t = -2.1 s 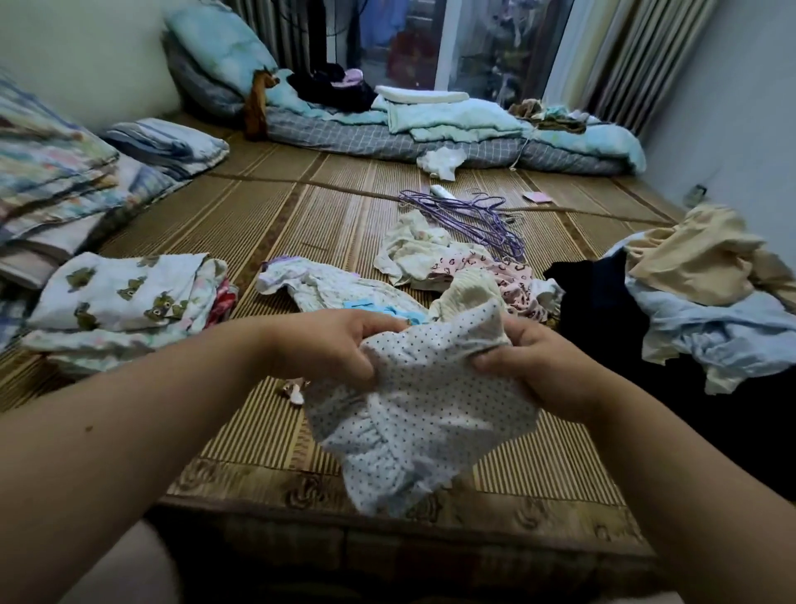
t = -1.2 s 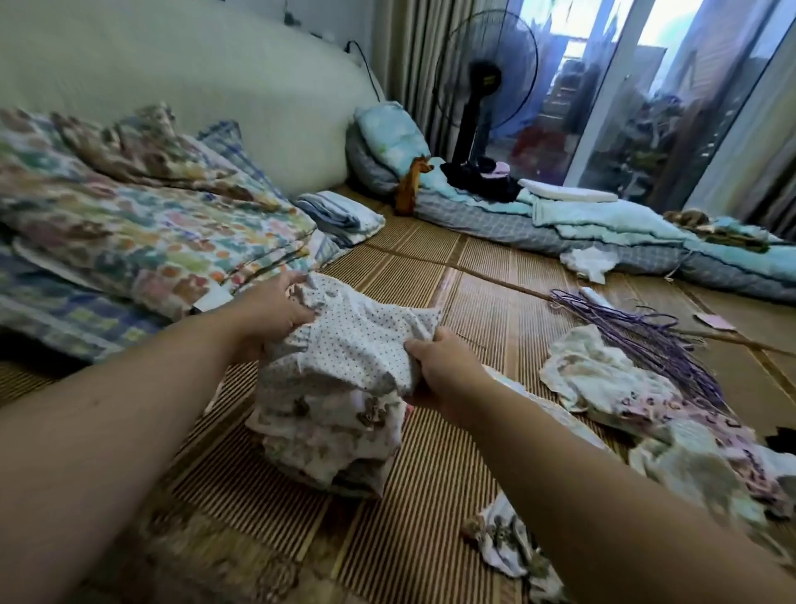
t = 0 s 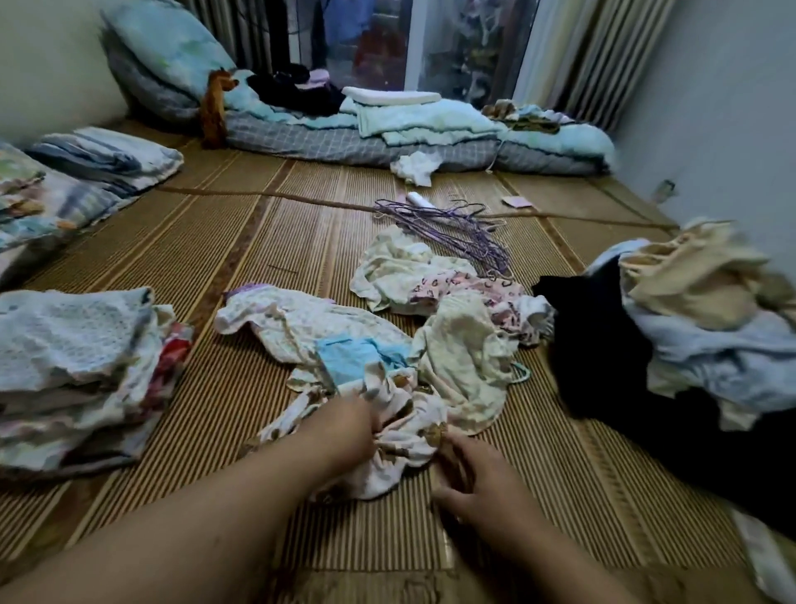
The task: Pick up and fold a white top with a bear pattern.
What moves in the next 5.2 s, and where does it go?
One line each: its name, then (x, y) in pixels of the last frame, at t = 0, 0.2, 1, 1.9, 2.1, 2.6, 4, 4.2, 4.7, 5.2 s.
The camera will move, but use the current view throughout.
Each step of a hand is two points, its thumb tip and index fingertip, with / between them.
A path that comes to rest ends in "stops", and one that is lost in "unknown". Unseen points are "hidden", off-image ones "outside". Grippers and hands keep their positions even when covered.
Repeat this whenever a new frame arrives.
white bear pattern top: (379, 436) (380, 423) (578, 452) (453, 418) (452, 396) (453, 442) (468, 442) (402, 539) (340, 581) (390, 478)
left hand: (372, 437)/(377, 435) (427, 357)/(426, 368) (419, 328)/(431, 255) (459, 298)/(432, 287) (341, 285)/(361, 269) (353, 206)/(380, 230) (237, 199)/(262, 223) (272, 217)/(296, 241) (250, 307)/(301, 290) (361, 341)/(364, 325)
right hand: (428, 488)/(440, 423) (399, 464)/(400, 412) (498, 128)/(470, 156) (569, 288)/(564, 303) (579, 287)/(546, 263) (482, 370)/(493, 286) (635, 222)/(633, 210) (668, 290)/(656, 279) (597, 418)/(563, 372) (538, 394)/(535, 377)

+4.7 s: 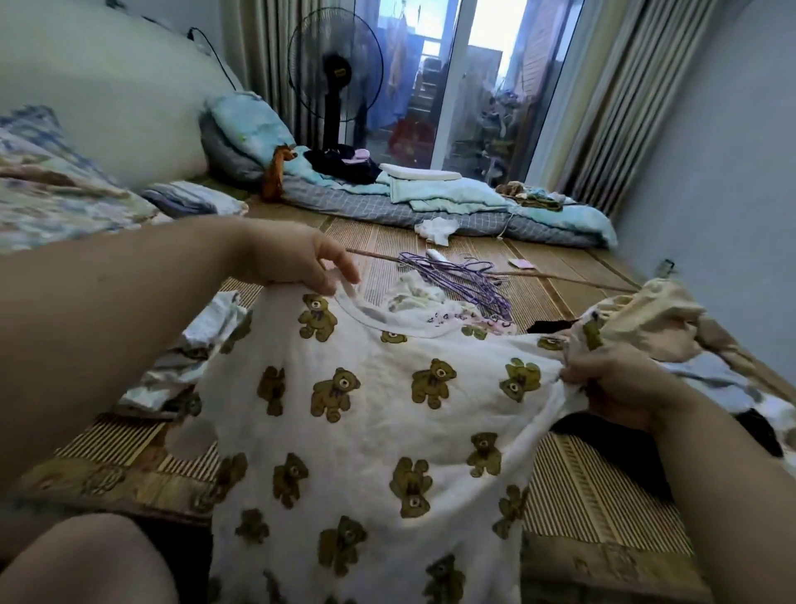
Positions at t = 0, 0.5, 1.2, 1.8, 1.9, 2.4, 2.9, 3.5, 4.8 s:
white bear pattern top: (371, 461) (397, 463) (388, 479) (386, 472) (387, 470) (383, 476) (386, 481) (387, 464) (389, 447)
left hand: (331, 291)/(362, 284) (383, 351)/(386, 341) (322, 403)/(308, 401) (257, 358)/(265, 357) (264, 345)/(273, 344) (346, 356)/(354, 349) (355, 396)/(344, 368) (351, 365)/(353, 361) (306, 423)/(314, 423)
right hand: (544, 382)/(529, 364) (523, 407)/(522, 395) (496, 432)/(523, 438) (544, 428)/(552, 427) (542, 422)/(549, 426) (445, 421)/(440, 410) (464, 402)/(484, 373) (482, 418)/(481, 405) (488, 467)/(482, 456)

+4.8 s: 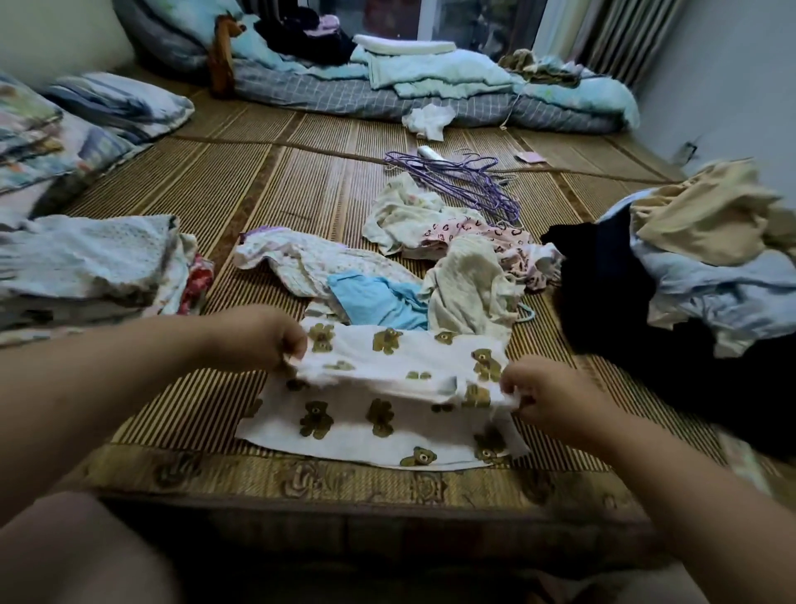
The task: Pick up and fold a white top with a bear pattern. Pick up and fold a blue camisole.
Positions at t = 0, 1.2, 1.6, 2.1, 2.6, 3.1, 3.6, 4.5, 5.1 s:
white bear pattern top: (388, 392) (460, 465) (488, 412) (452, 407) (163, 229) outside outside (34, 202) (34, 202)
blue camisole: (377, 301) (377, 301) (377, 301) (377, 301) (377, 301) (377, 301) (377, 301) (390, 305) (406, 221)
left hand: (285, 372)/(294, 373) (458, 379)/(477, 350) (442, 402)/(406, 400) (411, 366)/(450, 342) (316, 275)/(337, 277) (58, 141)/(57, 141) (85, 254)/(72, 226) (377, 338)/(390, 319) (417, 138)/(405, 169)
right hand: (505, 405)/(499, 396) (449, 348)/(444, 340) (485, 378)/(507, 343) (458, 368)/(437, 355) (411, 201)/(413, 201) (228, 154)/(222, 151) (126, 243)/(185, 229) (433, 361)/(445, 321) (388, 266)/(423, 216)

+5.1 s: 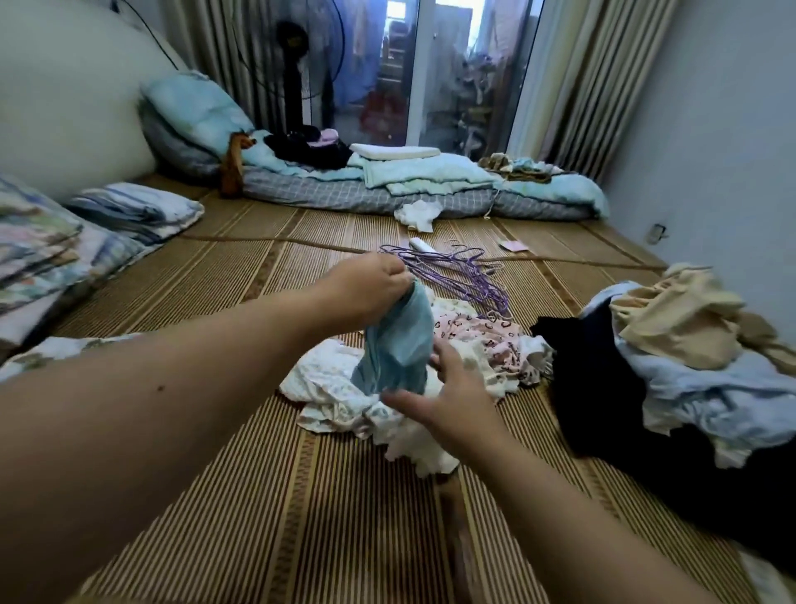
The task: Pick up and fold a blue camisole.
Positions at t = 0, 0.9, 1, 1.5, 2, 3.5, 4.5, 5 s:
blue camisole: (398, 342) (380, 360) (384, 356) (430, 478) outside (417, 575) (323, 535) outside
left hand: (407, 271)/(397, 294) (298, 186)/(274, 206) (300, 205)/(287, 224) (316, 412)/(327, 427) outside (392, 461)/(399, 476) (336, 420)/(343, 408) (10, 270)/(48, 229)
right hand: (382, 390)/(414, 334) (524, 201)/(520, 217) (524, 221)/(521, 236) (561, 436)/(534, 430) outside (482, 456)/(459, 456) (406, 400)/(382, 365) (62, 344)/(68, 331)

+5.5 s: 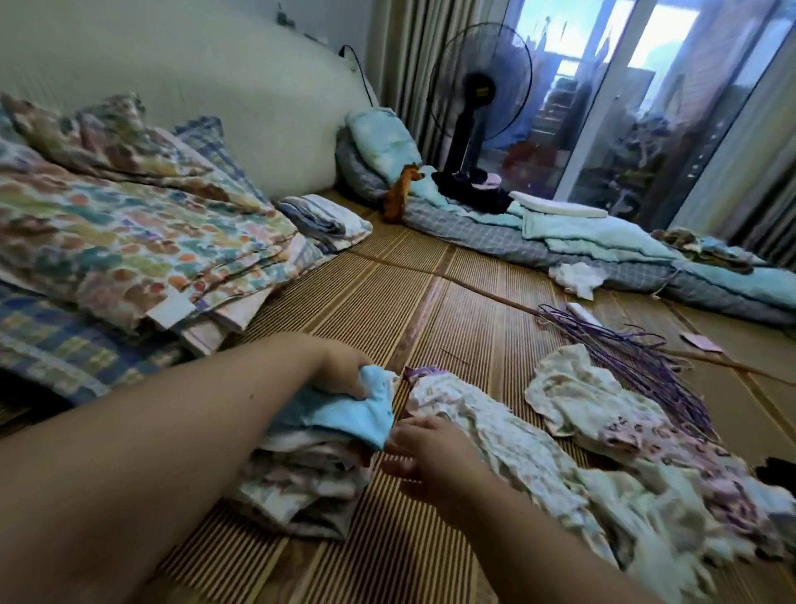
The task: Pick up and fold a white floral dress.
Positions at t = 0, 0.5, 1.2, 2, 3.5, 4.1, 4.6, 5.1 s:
blue camisole: (338, 406) (359, 415) stops
white floral dress with purple trim: (510, 446) (518, 450) outside outside outside outside outside hidden
left hand: (367, 394)/(375, 369) (527, 488)/(532, 443) (667, 381)/(642, 388) outside outside (622, 277)/(651, 290) (711, 180)/(788, 175) outside
right hand: (392, 434)/(389, 427) (541, 519)/(551, 507) outside outside unknown

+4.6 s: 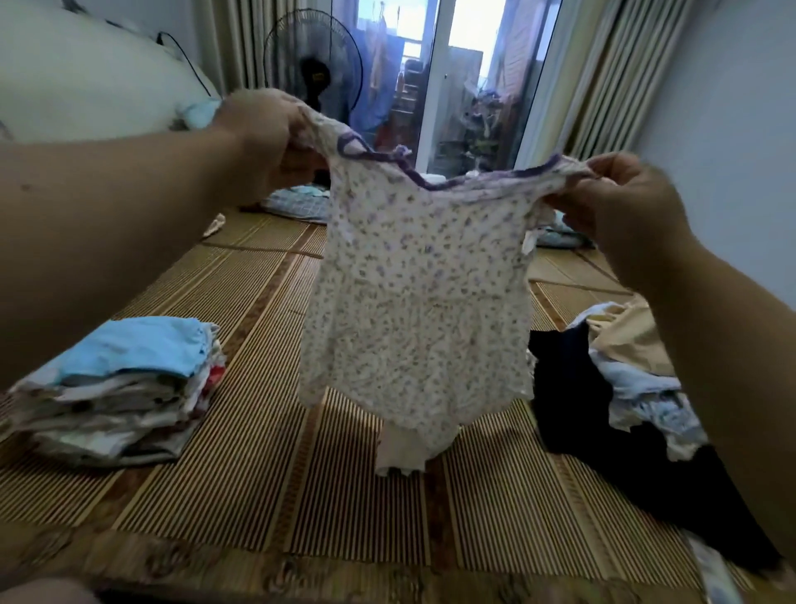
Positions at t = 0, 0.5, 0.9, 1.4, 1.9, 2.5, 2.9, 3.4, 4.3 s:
white floral dress with purple trim: (423, 299) (404, 587) (387, 550) (372, 545) (388, 540) (426, 545) (483, 565) (468, 555) (461, 553)
left hand: (298, 133)/(325, 126) (214, 518)/(244, 477) (292, 423)/(303, 439) (326, 486)/(335, 436) (281, 488)/(259, 436) (354, 432)/(376, 401) (531, 486)/(544, 428) (469, 568)/(470, 498) (451, 485)/(460, 465)
right hand: (561, 184)/(565, 181) (605, 573)/(607, 567) (518, 474)/(513, 476) (409, 522)/(412, 459) outside/(285, 514) (343, 509)/(333, 501) (516, 581)/(510, 586) outside (477, 439)/(472, 408)

